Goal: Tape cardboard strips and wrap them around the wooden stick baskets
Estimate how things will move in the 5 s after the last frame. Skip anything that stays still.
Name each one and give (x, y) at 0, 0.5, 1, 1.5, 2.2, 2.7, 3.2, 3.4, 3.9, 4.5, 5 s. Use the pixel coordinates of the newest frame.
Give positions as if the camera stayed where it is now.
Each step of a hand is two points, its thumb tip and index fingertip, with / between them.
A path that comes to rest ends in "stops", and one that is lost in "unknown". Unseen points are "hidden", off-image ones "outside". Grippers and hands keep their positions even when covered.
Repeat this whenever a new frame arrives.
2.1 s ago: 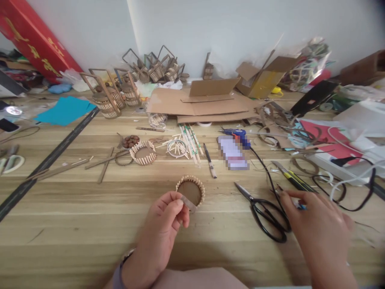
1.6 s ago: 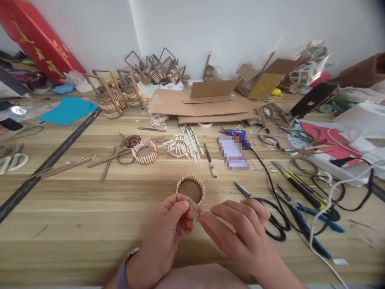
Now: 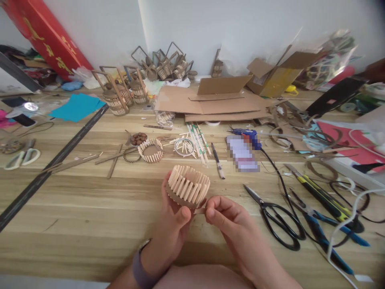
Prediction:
round wooden stick basket: (188, 188) (188, 188) (188, 188) (185, 193) (197, 216) (202, 235) (188, 210) (187, 193) (194, 194) (204, 210) (207, 212)
short cardboard strip: (200, 210) (197, 209) (200, 209) (212, 201) (228, 190) (212, 195) hidden hidden hidden hidden hidden
left hand: (190, 205)/(174, 171) (201, 215)/(170, 172) (196, 205)/(172, 174) (201, 210)/(161, 176) (213, 249)/(170, 193) (214, 261)/(187, 210) (198, 245)/(168, 183) (186, 218)/(172, 178) (196, 217)/(181, 177) (211, 253)/(190, 184) (206, 252)/(179, 175)
right hand: (204, 208)/(208, 217) (202, 206)/(206, 215) (202, 209)/(203, 216) (201, 208)/(204, 219) (235, 195)/(230, 196) (207, 202)/(211, 216) unknown

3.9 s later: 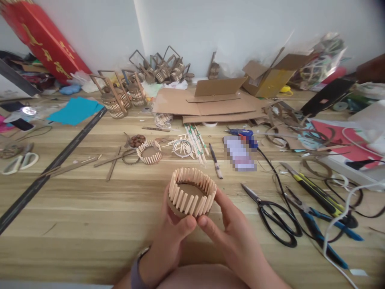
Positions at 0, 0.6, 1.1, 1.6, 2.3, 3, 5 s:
round wooden stick basket: (192, 193) (202, 209) (205, 211) (200, 208) (199, 208) (202, 205) (191, 168)
left hand: (194, 216)/(179, 178) (208, 249)/(188, 184) (204, 250)/(178, 175) (202, 241)/(181, 178) (199, 238)/(181, 182) (202, 231)/(185, 181) (179, 196)/(179, 174)
right hand: (196, 214)/(200, 182) (202, 250)/(218, 173) (206, 246)/(221, 174) (207, 238)/(209, 179) (205, 230)/(208, 179) (210, 232)/(211, 178) unknown

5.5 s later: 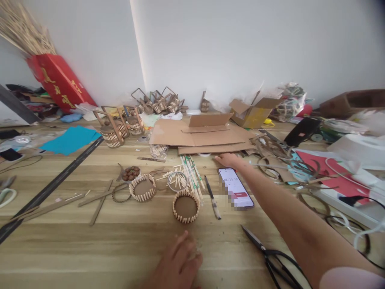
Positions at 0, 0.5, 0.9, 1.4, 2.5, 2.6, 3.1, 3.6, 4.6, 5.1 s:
long cardboard strip: hidden (262, 147) (265, 174) (228, 268) (190, 232) (191, 237) outside (203, 280) (205, 278) (209, 278)
left hand: (192, 282)/(200, 258) (200, 287)/(199, 264) (202, 276)/(214, 260) (202, 263)/(205, 246) (167, 228)/(169, 235) (167, 232)/(168, 239) outside outside/(196, 282) outside/(199, 284) outside/(201, 282)
right hand: (215, 156)/(216, 152) (258, 146)/(259, 141) (272, 175)/(267, 185) (257, 258)/(260, 286) (215, 229)/(214, 235) (218, 232)/(218, 238) (231, 272)/(232, 281) (226, 271)/(224, 273) (220, 254)/(221, 261) (188, 182)/(185, 181)

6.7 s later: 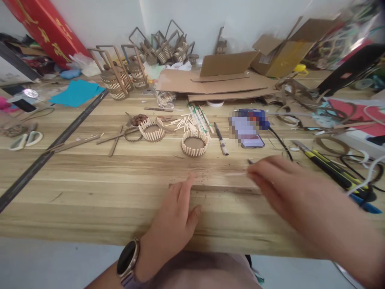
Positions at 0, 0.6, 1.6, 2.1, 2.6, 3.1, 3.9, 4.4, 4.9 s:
long cardboard strip: (215, 189) (199, 190) (191, 190) (190, 191) (190, 191) (189, 191) (187, 194) (191, 196) (192, 197)
thin roll of double-sided tape: (248, 177) (218, 205) (210, 203) (211, 204) (211, 204) (211, 205) (213, 208) (216, 216) (218, 217)
left hand: (198, 203)/(199, 183) (208, 232)/(205, 202) (190, 226)/(188, 206) (189, 227)/(187, 208) (184, 225)/(185, 206) (188, 219)/(182, 195) (177, 192)/(182, 189) (184, 200)/(187, 207) (187, 202)/(186, 208)
right hand: (254, 176)/(252, 182) (196, 188)/(201, 193) (191, 186)/(197, 193) (192, 187)/(197, 194) (192, 187)/(197, 194) (193, 187)/(197, 195) (194, 188)/(196, 196) (199, 195)/(198, 201) (200, 202)/(199, 207)

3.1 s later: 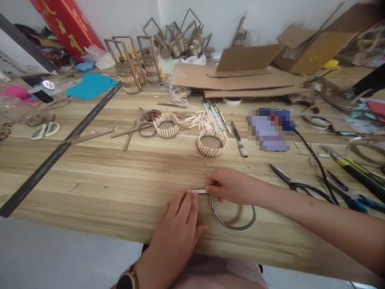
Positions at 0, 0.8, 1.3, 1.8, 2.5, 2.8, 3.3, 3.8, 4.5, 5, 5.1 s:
long cardboard strip: (205, 193) (204, 196) (210, 199) (213, 202) (207, 196) (201, 195) (206, 196) (212, 196) (209, 193) stops
thin roll of double-sided tape: (232, 210) (234, 214) (238, 222) (241, 224) (247, 227) (235, 216) (234, 215) (234, 216) (243, 209) stops
left hand: (203, 221)/(197, 195) (194, 193)/(198, 189) (202, 202)/(205, 209) (207, 205)/(206, 212) (191, 197)/(194, 198) (188, 195)/(190, 201) (207, 193)/(206, 201) (200, 190)/(201, 200) (199, 208)/(203, 201) (197, 208)/(205, 194) (197, 209)/(205, 193)
right hand: (209, 189)/(213, 197) (211, 190)/(212, 198) (218, 198)/(216, 205) (219, 205)/(218, 211) (219, 201)/(222, 209) (211, 197)/(215, 202) (211, 196)/(212, 203) (210, 198)/(217, 198) (219, 193)/(228, 197) (220, 191)/(224, 198) (219, 191)/(224, 198)

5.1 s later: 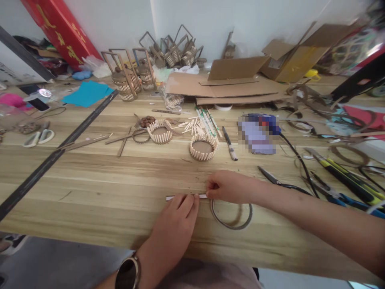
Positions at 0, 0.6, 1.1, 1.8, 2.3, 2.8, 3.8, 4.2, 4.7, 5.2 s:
long cardboard strip: (202, 197) (202, 196) (204, 197) (206, 197) (206, 196) (207, 196) (211, 196) (213, 194) (220, 188) (221, 197)
thin roll of double-sided tape: (232, 210) (231, 211) (231, 210) (236, 211) (240, 208) (239, 208) (241, 209) (234, 209) (239, 192) (245, 173)
left hand: (190, 213)/(198, 197) (188, 212)/(198, 198) (192, 211)/(200, 197) (192, 210)/(200, 199) (193, 210)/(200, 197) (192, 210)/(199, 197) (204, 193)/(205, 197) (206, 194)/(206, 207) (203, 188)/(202, 197) (206, 196)/(213, 205)
right hand: (210, 194)/(215, 200) (210, 194)/(215, 202) (210, 193)/(217, 202) (216, 194)/(216, 201) (218, 194)/(222, 201) (218, 194)/(224, 202) (220, 191)/(222, 199) (226, 193)/(225, 201) (234, 206)/(231, 218) (241, 196)/(229, 177)

